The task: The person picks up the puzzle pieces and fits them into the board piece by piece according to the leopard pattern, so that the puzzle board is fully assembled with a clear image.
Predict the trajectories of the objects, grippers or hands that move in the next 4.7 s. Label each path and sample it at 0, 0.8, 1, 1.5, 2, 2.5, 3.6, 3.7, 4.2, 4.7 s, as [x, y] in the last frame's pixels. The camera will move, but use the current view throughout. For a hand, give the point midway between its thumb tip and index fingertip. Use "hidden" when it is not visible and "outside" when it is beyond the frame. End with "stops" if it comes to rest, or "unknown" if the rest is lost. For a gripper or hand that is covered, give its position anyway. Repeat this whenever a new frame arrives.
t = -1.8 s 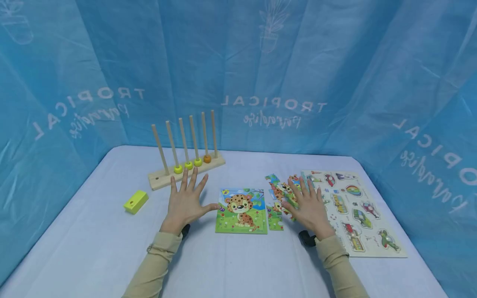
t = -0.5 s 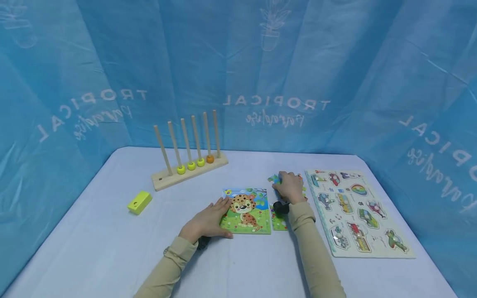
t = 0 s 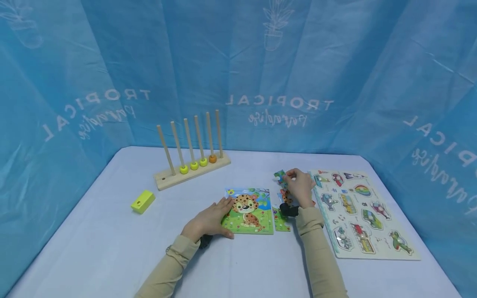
blue and green corner puzzle piece: [281, 176] [262, 194] stops
sky and leopard ear corner puzzle piece: [300, 178] [300, 178] [300, 178] [299, 179] [302, 180] [308, 189] [231, 195] stops
right hand: [278, 176] [256, 193] [262, 187] [296, 178] [295, 181] [302, 189] [231, 198] [228, 197] [242, 190] [279, 186]

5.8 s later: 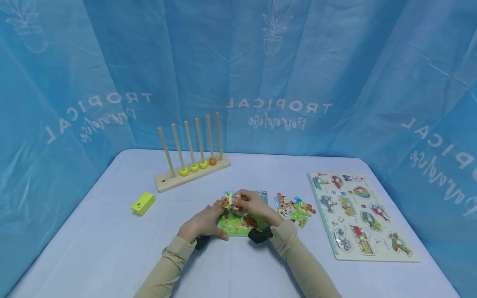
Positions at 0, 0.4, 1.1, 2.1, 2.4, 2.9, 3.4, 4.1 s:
leopard cheek edge puzzle piece: [254, 200] [242, 203] [259, 199] [240, 208] [241, 208] [239, 208] [237, 209] [231, 209]
left hand: [223, 219] [224, 218] [224, 219] [224, 218] [226, 217] [231, 213] [226, 214] [222, 217]

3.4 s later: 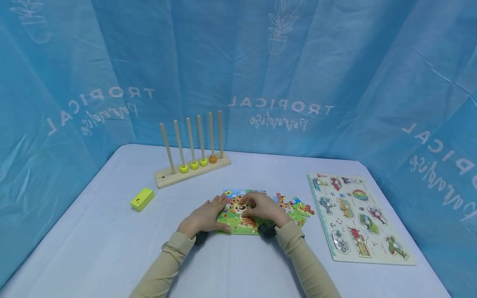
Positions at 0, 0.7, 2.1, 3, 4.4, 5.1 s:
leopard forehead puzzle piece: [281, 199] [282, 198] [245, 197] [243, 197] [240, 197] [244, 197]
right hand: [236, 209] [274, 198] [244, 193] [240, 192] [237, 197] [239, 208]

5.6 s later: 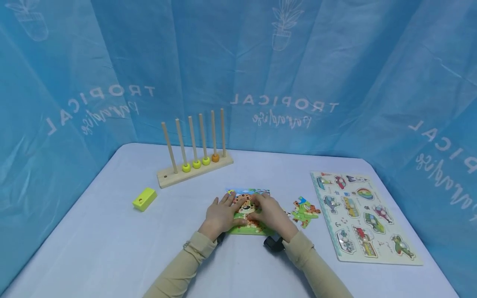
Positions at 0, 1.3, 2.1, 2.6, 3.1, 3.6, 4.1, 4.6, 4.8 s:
leopard legs puzzle piece: [314, 210] [314, 210] [314, 210] [314, 210] [310, 207] [272, 208] [250, 220] stops
right hand: [244, 210] [247, 214] [244, 208] [268, 196] [305, 209] [271, 203] [242, 218] stops

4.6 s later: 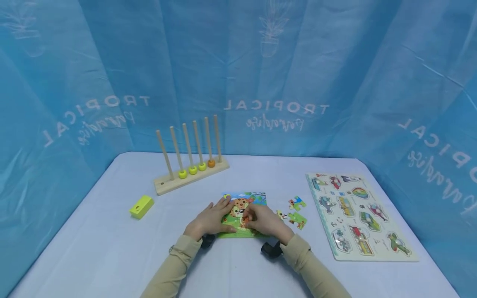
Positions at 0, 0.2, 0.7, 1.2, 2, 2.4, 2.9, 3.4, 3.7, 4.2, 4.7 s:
blue and green edge puzzle piece: [297, 203] [297, 203] [295, 199] [294, 199] [254, 207] [255, 207] [259, 211] stops
leopard face puzzle piece: [282, 215] [282, 215] [282, 215] [282, 215] [282, 215] [282, 215] [282, 215] [279, 214] [279, 210] [280, 203] [248, 206]
right hand: [239, 222] [241, 220] [285, 198] [284, 195] [247, 207] [247, 207] [266, 196] [274, 207] [272, 210] [271, 203] [240, 205]

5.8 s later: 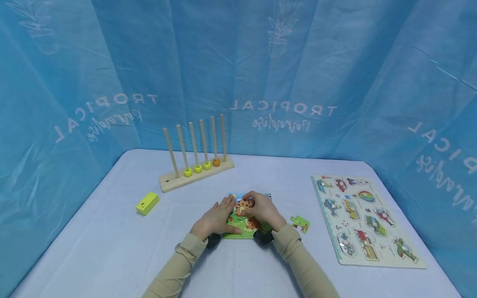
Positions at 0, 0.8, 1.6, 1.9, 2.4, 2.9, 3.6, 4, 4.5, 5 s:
green grass and tail puzzle piece: [300, 223] [300, 223] [300, 223] [300, 223] [299, 222] [296, 207] [272, 220] [268, 225] stops
right hand: [237, 205] [237, 203] [240, 202] [267, 199] [291, 218] [286, 206] [265, 217] [261, 219] [263, 214] [282, 228]

